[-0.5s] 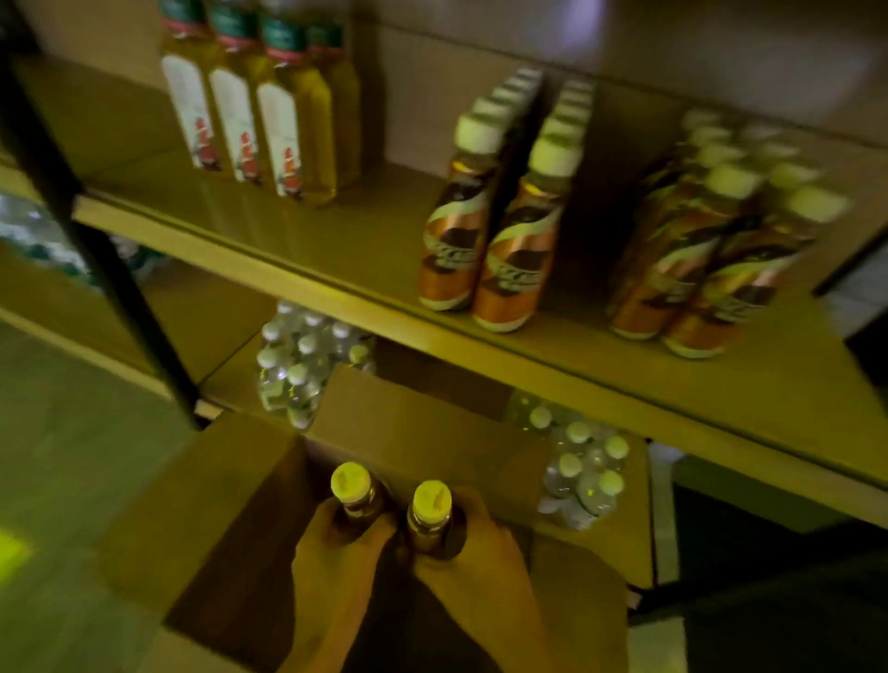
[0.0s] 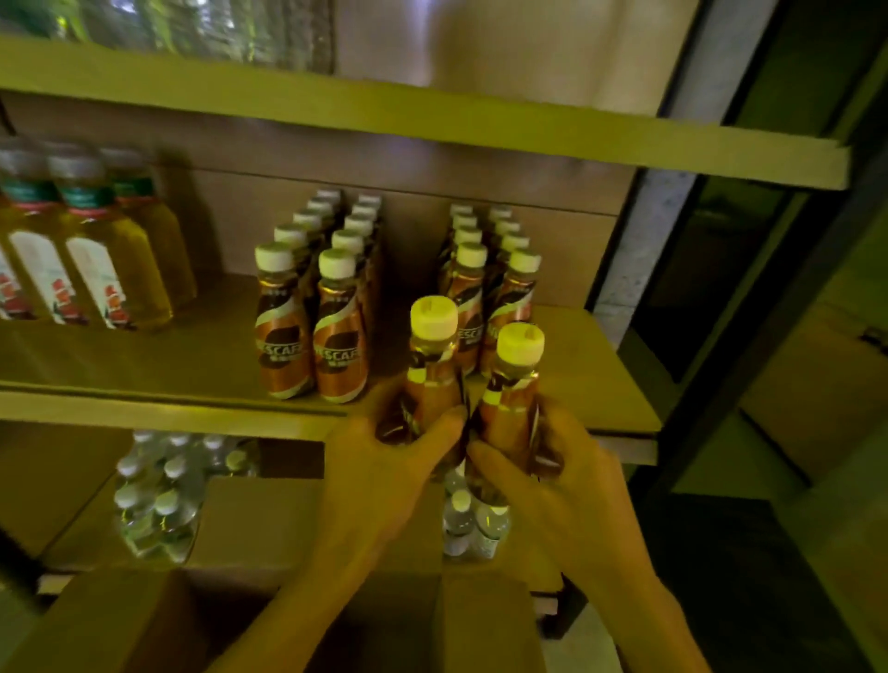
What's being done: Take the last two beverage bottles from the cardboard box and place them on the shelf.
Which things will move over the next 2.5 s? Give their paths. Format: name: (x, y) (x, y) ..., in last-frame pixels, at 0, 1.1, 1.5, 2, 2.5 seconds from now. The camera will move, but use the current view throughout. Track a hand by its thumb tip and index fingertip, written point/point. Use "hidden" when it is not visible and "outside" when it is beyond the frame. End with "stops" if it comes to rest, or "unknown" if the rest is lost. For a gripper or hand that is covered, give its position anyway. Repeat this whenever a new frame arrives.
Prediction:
Nescafe coffee bottle: (433, 382) (459, 338) stops
Nescafe coffee bottle: (508, 409) (521, 347) (520, 346) stops
left hand: (457, 417)/(443, 391) (479, 391)/(444, 341) (482, 396)/(456, 356) (478, 392)/(445, 351) (460, 429)/(427, 380)
right hand: (477, 452)/(500, 413) (485, 394)/(531, 358) (497, 401)/(534, 353) (496, 395)/(522, 356) (504, 422)/(521, 403)

